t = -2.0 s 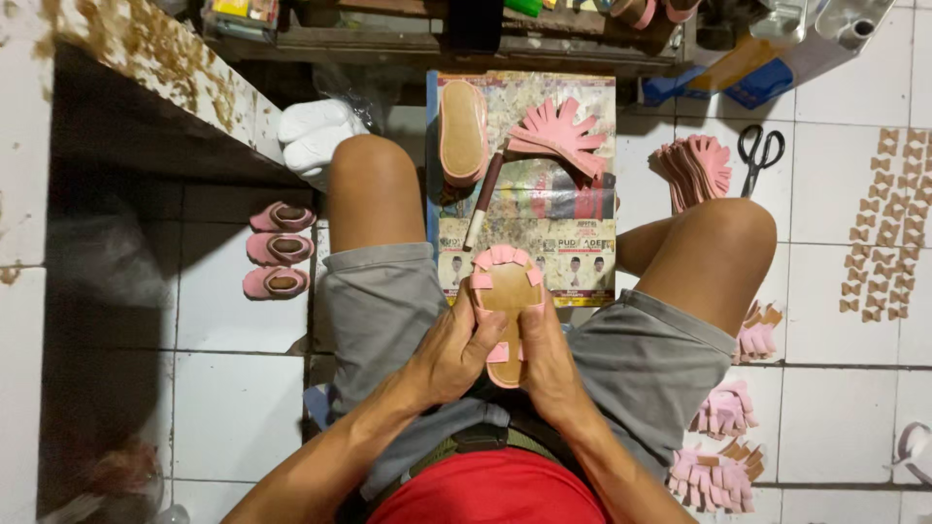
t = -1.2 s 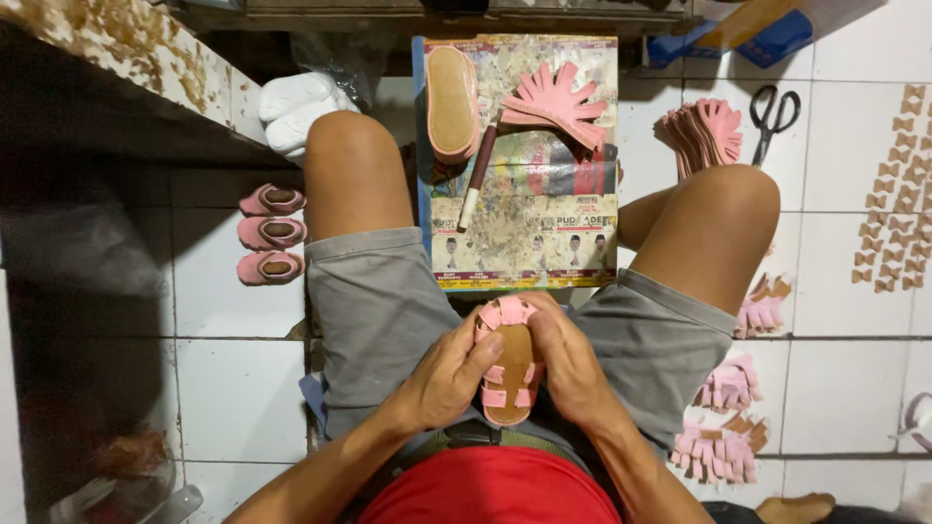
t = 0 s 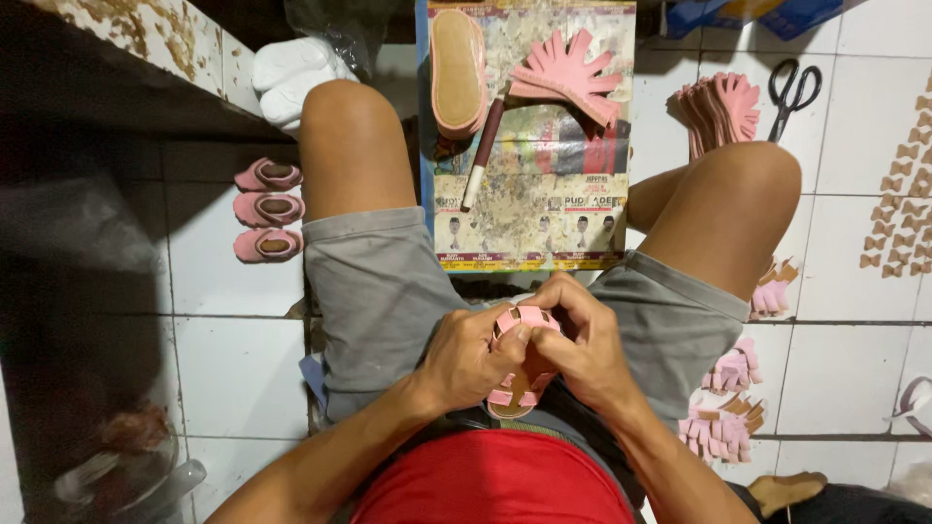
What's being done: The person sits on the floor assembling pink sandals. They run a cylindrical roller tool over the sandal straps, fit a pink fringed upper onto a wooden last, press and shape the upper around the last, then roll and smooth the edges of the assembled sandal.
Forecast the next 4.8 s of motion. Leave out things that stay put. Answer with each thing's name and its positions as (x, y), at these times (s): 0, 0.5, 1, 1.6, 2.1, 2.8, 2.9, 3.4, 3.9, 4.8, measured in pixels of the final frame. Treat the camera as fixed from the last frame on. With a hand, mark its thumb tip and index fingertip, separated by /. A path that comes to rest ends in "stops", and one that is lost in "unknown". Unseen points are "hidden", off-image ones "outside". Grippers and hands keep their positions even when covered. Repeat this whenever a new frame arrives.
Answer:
pink sandal on a wooden last: (521, 360) (503, 259) (506, 267) (513, 263) (591, 281) (544, 242) (529, 262) (591, 332) (507, 266) (531, 190)
left hand: (524, 330)/(524, 322) (441, 186)/(546, 186) (466, 205)/(534, 214) (499, 271)/(478, 199) (587, 324)/(577, 245) (526, 240)/(504, 150) (484, 189)/(538, 157) (568, 394)/(577, 253) (402, 144)/(524, 174) (538, 211)/(508, 167)
right hand: (539, 329)/(532, 314) (539, 372)/(569, 328) (562, 315)/(548, 323) (587, 283)/(569, 227) (618, 233)/(573, 226) (607, 267)/(572, 239) (609, 285)/(612, 230) (636, 309)/(587, 230) (504, 319)/(573, 258) (568, 262)/(583, 222)

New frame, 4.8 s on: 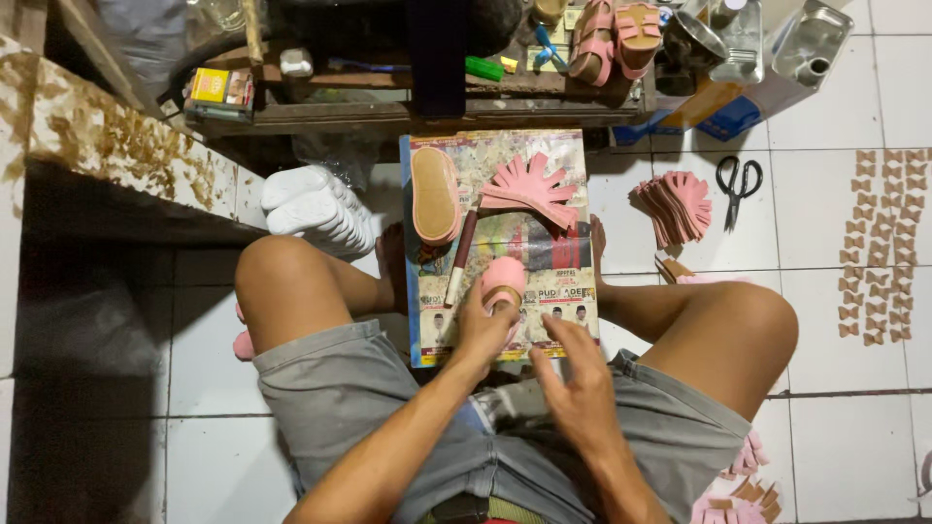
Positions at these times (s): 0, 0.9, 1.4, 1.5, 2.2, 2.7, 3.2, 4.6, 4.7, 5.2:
pink sandal on a wooden last: (502, 288) (502, 318) (502, 318) (502, 318) (481, 296) (341, 290) (332, 286) (339, 294) (345, 289) (345, 303)
maroon cylindrical roller tool: (462, 255) (462, 255) (472, 247) (504, 243) (589, 264) (351, 327) (380, 322) (428, 319) (374, 320) (379, 286)
left hand: (510, 307)/(482, 268) (346, 318)/(318, 308) (326, 337)/(230, 323) (429, 307)/(354, 260) (433, 270)/(481, 251) (329, 246)/(358, 235) (333, 246)/(364, 233) (327, 254)/(365, 248) stops
right hand: (535, 356)/(545, 319) (447, 245)/(467, 237) (451, 248)/(488, 258) (493, 258)/(523, 273) (596, 290)/(573, 282) (398, 346)/(379, 313) (420, 335)/(400, 308) (444, 337)/(433, 307) (417, 338)/(405, 310) (418, 309)/(405, 278)

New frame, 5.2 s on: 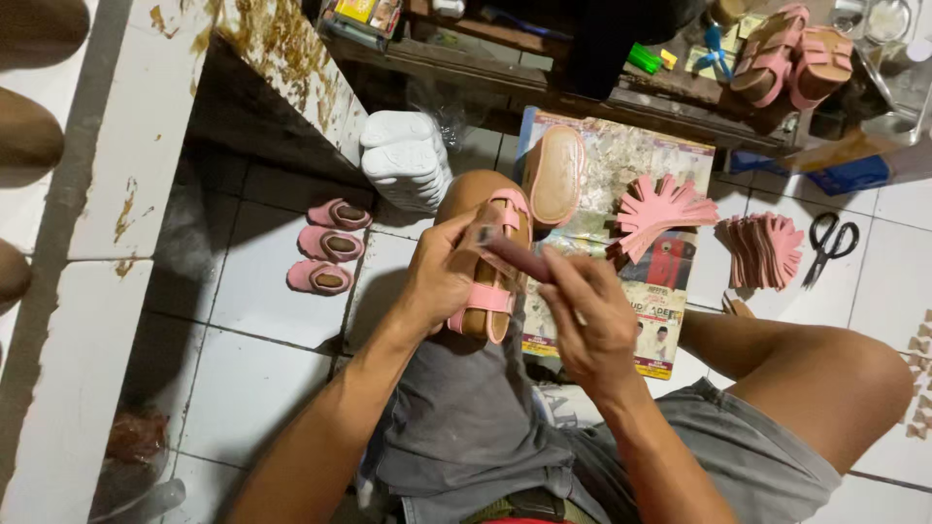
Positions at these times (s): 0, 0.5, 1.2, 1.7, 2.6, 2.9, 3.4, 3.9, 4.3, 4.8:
pink sandal on a wooden last: (492, 269) (490, 265) (485, 274) (496, 290) (503, 293) (506, 286) (528, 273) (550, 277) (547, 277) (532, 281)
maroon cylindrical roller tool: (527, 261) (511, 259) (616, 282) (564, 286) (549, 289) (577, 283) (598, 281) (561, 299) (561, 287) (560, 303)
left hand: (491, 210)/(518, 215) (481, 200)/(513, 226) (520, 288)/(511, 206) (529, 312)/(535, 248) (529, 321)/(546, 262) (540, 316)/(556, 236) (551, 316)/(566, 239) (563, 341)/(586, 255) (548, 330)/(569, 261) (556, 335)/(578, 246)
right hand: (550, 293)/(555, 259) (532, 286)/(532, 253) (615, 306)/(617, 277) (576, 300)/(578, 262) (563, 302)/(566, 272) (580, 299)/(578, 268) (600, 297)/(605, 263) (594, 316)/(598, 283) (591, 312)/(596, 279) (571, 313)/(577, 283)

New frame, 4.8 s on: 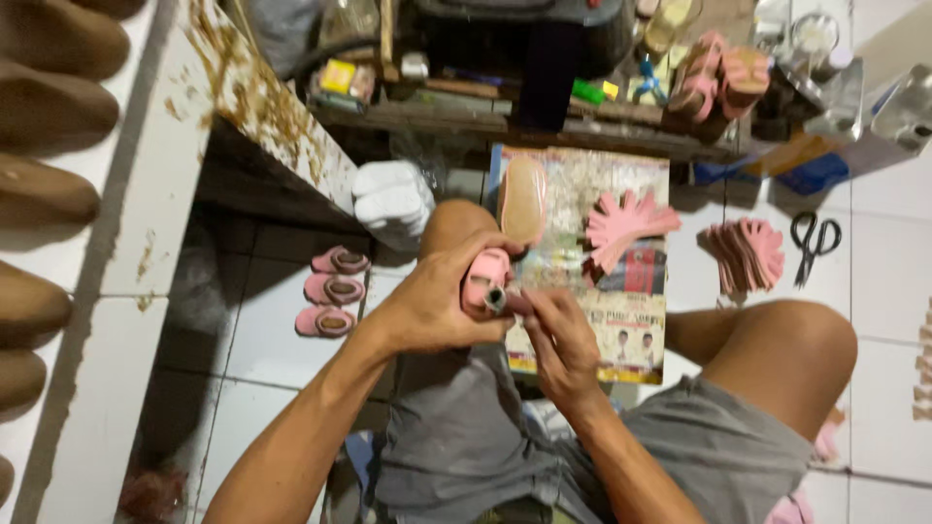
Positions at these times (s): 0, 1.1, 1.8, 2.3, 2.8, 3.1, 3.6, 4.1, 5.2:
pink sandal on a wooden last: (485, 282) (479, 297) (490, 296) (590, 372) (473, 320) (474, 323) (483, 324) (489, 319) (454, 271)
maroon cylindrical roller tool: (520, 304) (520, 301) (520, 282) (572, 256) (526, 350) (541, 347) (559, 366) (516, 366) (475, 323)
left hand: (510, 327)/(518, 248) (497, 328)/(504, 255) (509, 311)/(509, 240) (622, 418)/(621, 330) (465, 270)/(484, 280) (468, 270)/(474, 269) (476, 278)/(488, 279) (479, 275)/(486, 274) (455, 245)/(443, 213)
right hand: (532, 313)/(531, 284) (543, 324)/(541, 292) (549, 311)/(550, 280) (541, 323)/(555, 290) (542, 365)/(537, 332) (560, 362)/(551, 333) (566, 372)/(561, 341) (545, 380)/(535, 353) (512, 338)/(500, 311)

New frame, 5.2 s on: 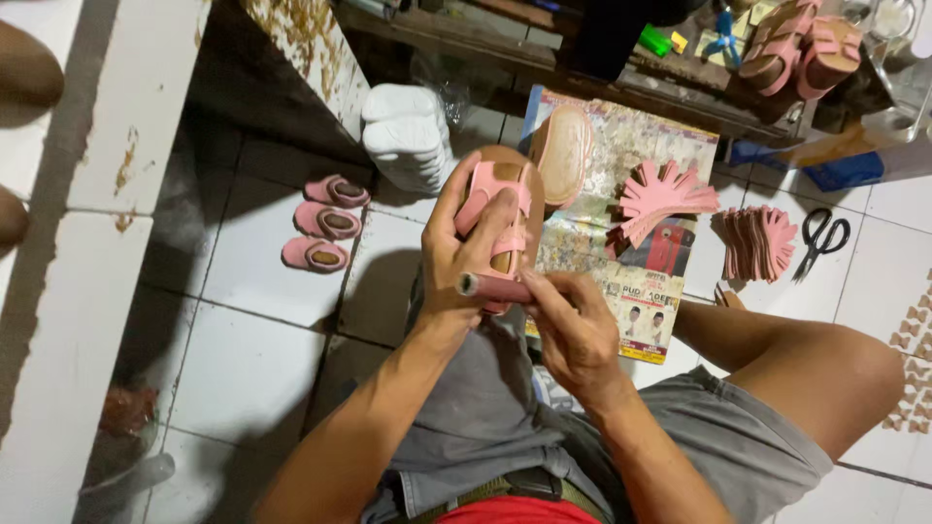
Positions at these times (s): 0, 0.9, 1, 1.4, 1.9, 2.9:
pink sandal on a wooden last: (497, 230) (500, 240) (501, 242) (505, 244) (509, 251) (500, 252)
maroon cylindrical roller tool: (508, 290) (565, 289) (568, 264) (570, 273) (532, 230) (564, 234)
left hand: (507, 201)/(490, 159) (501, 205)/(486, 162) (504, 209)/(493, 167) (510, 213)/(497, 169) (512, 219)/(503, 170) (490, 219)/(492, 181)
right hand: (545, 311)/(541, 282) (568, 298)/(563, 266) (580, 288)/(580, 254) (580, 289)/(580, 253) (564, 264)/(568, 226) (578, 253)/(582, 216)

